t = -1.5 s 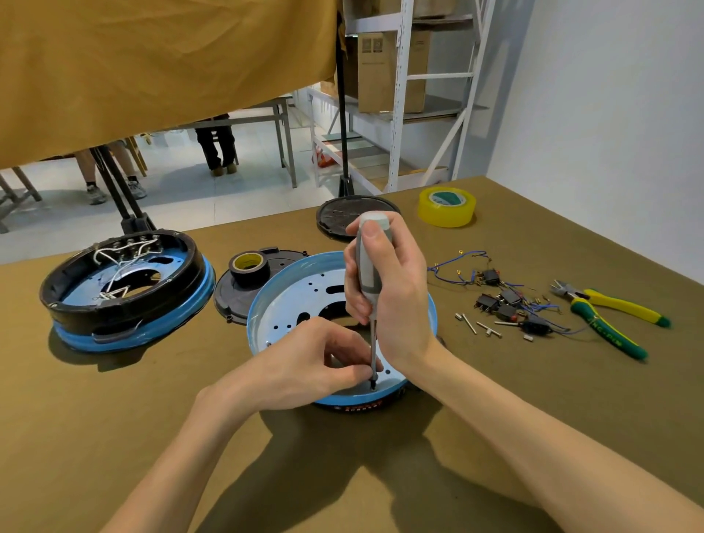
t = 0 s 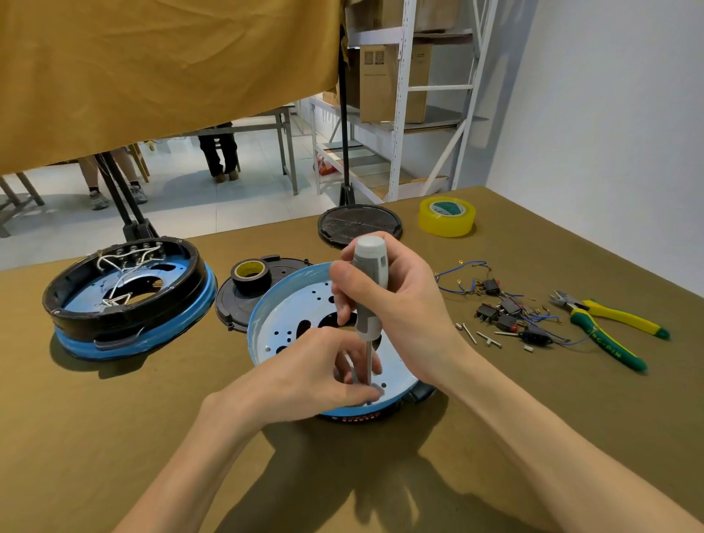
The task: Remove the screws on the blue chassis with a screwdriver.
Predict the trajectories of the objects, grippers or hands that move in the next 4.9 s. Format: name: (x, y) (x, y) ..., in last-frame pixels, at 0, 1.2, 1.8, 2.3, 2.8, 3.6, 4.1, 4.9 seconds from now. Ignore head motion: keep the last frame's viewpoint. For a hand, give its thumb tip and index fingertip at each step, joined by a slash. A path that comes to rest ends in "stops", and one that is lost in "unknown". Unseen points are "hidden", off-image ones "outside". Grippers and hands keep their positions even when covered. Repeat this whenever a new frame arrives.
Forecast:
grey-handled screwdriver: hidden (472, 356) (592, 436) stops
blue round chassis plate: (328, 330) (349, 321) (363, 303) (366, 295) (364, 289) (357, 305) (368, 316) (362, 326)
black plastic ring housing: (363, 416) (378, 398) (398, 365) (402, 354) (399, 344) (394, 363) (465, 335) (416, 393)
left hand: (384, 388)/(378, 373) (374, 378)/(389, 367) (393, 342)/(405, 313) (389, 332)/(392, 306) (379, 321)/(380, 295) (375, 309)/(399, 319) (409, 375)/(423, 364) (416, 359)/(425, 361)
right hand: (334, 271)/(341, 262) (452, 347)/(464, 329) (406, 342)/(390, 340) (410, 337)/(403, 326) (407, 328)/(400, 323) (414, 347)/(407, 331) (407, 358)/(410, 353) (422, 342)/(410, 359)

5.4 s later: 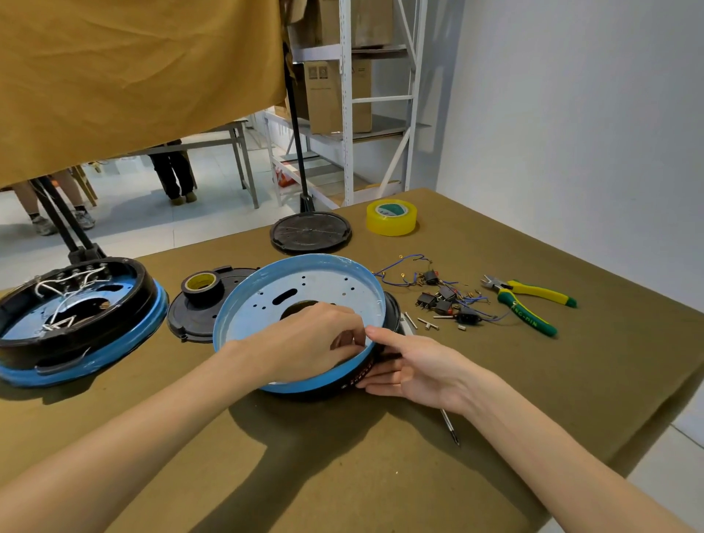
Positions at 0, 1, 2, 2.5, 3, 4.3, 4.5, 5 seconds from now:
black plastic ring housing: (354, 376) (396, 320) stops
left hand: (361, 345)/(364, 343) (368, 360)/(370, 357) (364, 363)/(375, 354) (367, 362)/(362, 357) (363, 364)/(377, 355) (370, 359)/(363, 357) (362, 362)/(371, 355) (371, 355)/(363, 356)
right hand: (361, 335)/(360, 351) (371, 350)/(359, 345) stops

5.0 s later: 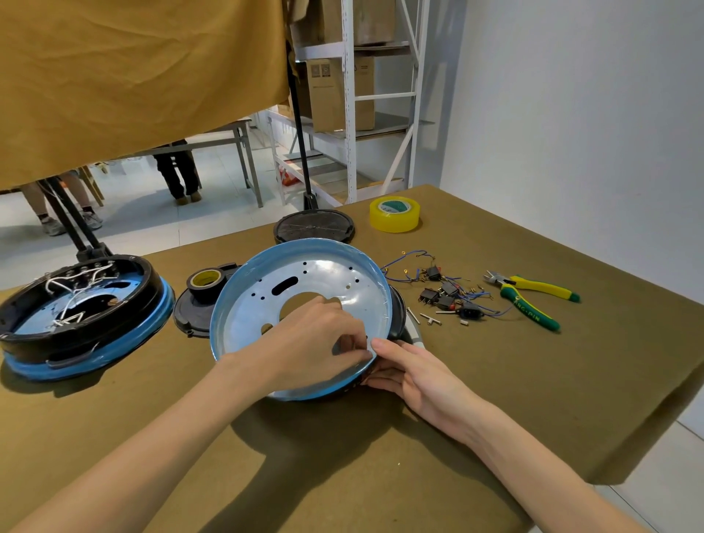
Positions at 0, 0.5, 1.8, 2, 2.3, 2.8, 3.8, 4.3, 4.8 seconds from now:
blue round chassis plate: (301, 315) (301, 316) (295, 328) (310, 318) (418, 248) (468, 298) (319, 371) stops
black plastic ring housing: (398, 316) (396, 317) (310, 371) (310, 371) (310, 371) (310, 371) (310, 371) (310, 371) (312, 364)
long silver screw: hidden hidden (343, 347) (316, 324) (341, 321) (340, 344) (351, 387) (343, 367) (392, 312)
left hand: (373, 349)/(366, 350) (372, 348)/(363, 347) (341, 327)/(338, 337) (305, 310)/(304, 320) (327, 303)/(328, 317) (333, 345)/(327, 349) (343, 369)/(335, 377) (343, 353)/(351, 353) (355, 402)/(356, 393)
right hand: (371, 341)/(359, 343) (370, 341)/(357, 345) (366, 333)/(378, 357) (394, 294)/(399, 304) (483, 281)/(478, 281) (535, 332)/(530, 332) (410, 378)/(401, 382) (341, 363)/(332, 360) (385, 314)/(380, 306)

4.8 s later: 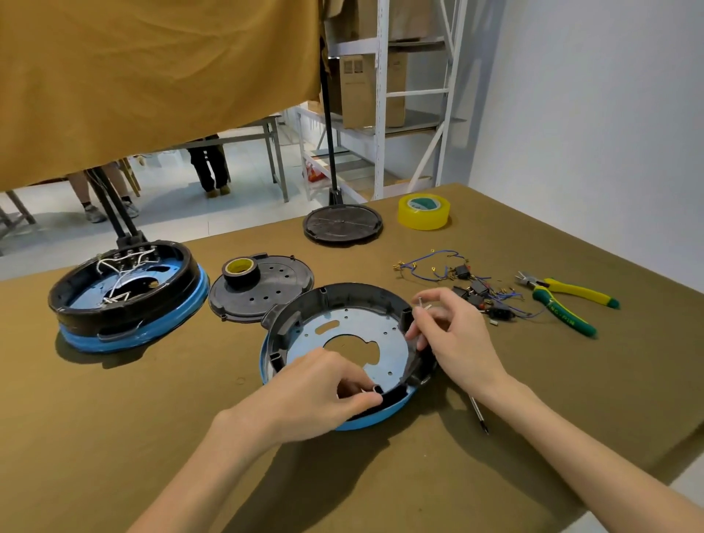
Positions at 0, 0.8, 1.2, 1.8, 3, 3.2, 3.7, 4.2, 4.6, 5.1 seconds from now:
grey-handled screwdriver: (475, 408) (475, 408) (475, 408) (475, 408) (475, 408) (475, 408) (475, 408) (516, 374) (519, 372) (618, 317)
black plastic ring housing: (348, 349) (340, 246) (434, 250) (490, 315) (484, 312) (483, 312) (482, 312) (472, 300) (439, 284) (439, 301)
long silver screw: (422, 307) (451, 270) (476, 297) (516, 341) hidden hidden hidden hidden hidden hidden
left hand: (383, 391)/(384, 384) (262, 201)/(291, 238) (413, 259)/(415, 254) (505, 355)/(495, 343) (505, 366)/(506, 348) (505, 366)/(505, 346) (504, 366)/(504, 344) (472, 333)/(481, 284) (441, 317)/(447, 284) (469, 339)/(458, 310)
right hand: (416, 308)/(411, 300) (442, 270)/(442, 265) (515, 255)/(513, 254) (514, 327)/(519, 321) (503, 341)/(503, 346) (503, 342)/(501, 346) (507, 341)/(500, 339) (454, 355)/(484, 368) (453, 330)/(462, 331) (502, 306)/(507, 285)

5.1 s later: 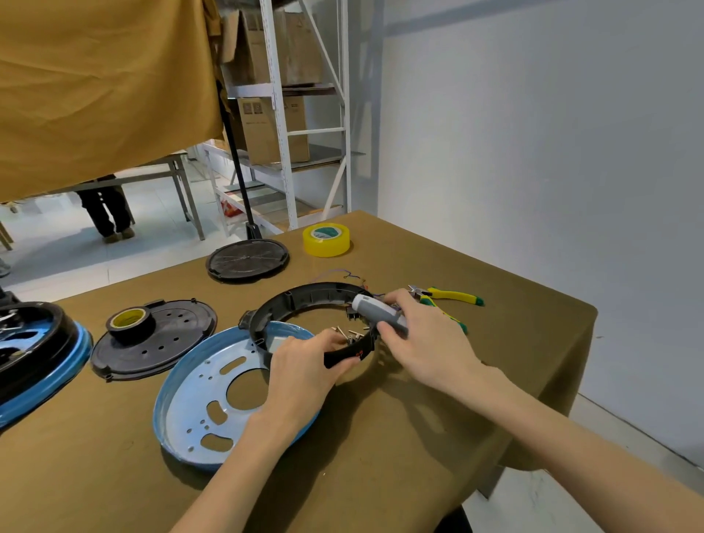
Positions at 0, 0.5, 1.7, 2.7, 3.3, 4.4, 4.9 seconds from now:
grey-handled screwdriver: (394, 319) (382, 325) hidden hidden hidden (423, 363) (423, 363)
black plastic ring housing: (313, 324) (312, 323) (311, 317) (299, 260) (300, 306) (289, 292) (286, 353)
left hand: (358, 354)/(347, 328) (357, 352)/(354, 337) (343, 340)/(339, 318) (281, 253)/(282, 240) (328, 329)/(324, 309) (338, 338)/(339, 311) unknown
right hand: (378, 318)/(380, 300) (363, 323)/(358, 304) (354, 322)/(343, 338) (318, 276)/(298, 284) (337, 333)/(329, 346) (327, 313)/(331, 321) (358, 333)/(340, 297)

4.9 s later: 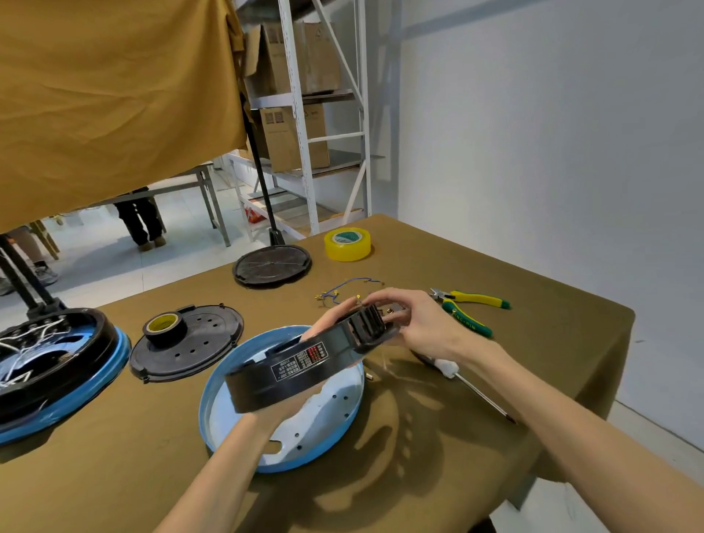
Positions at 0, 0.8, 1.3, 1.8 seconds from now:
black plastic ring housing: (310, 357) (310, 317) (292, 365) (280, 393)
right hand: (380, 337)/(362, 302) (381, 319)/(371, 315) (360, 349)/(359, 356) (341, 353)/(349, 360)

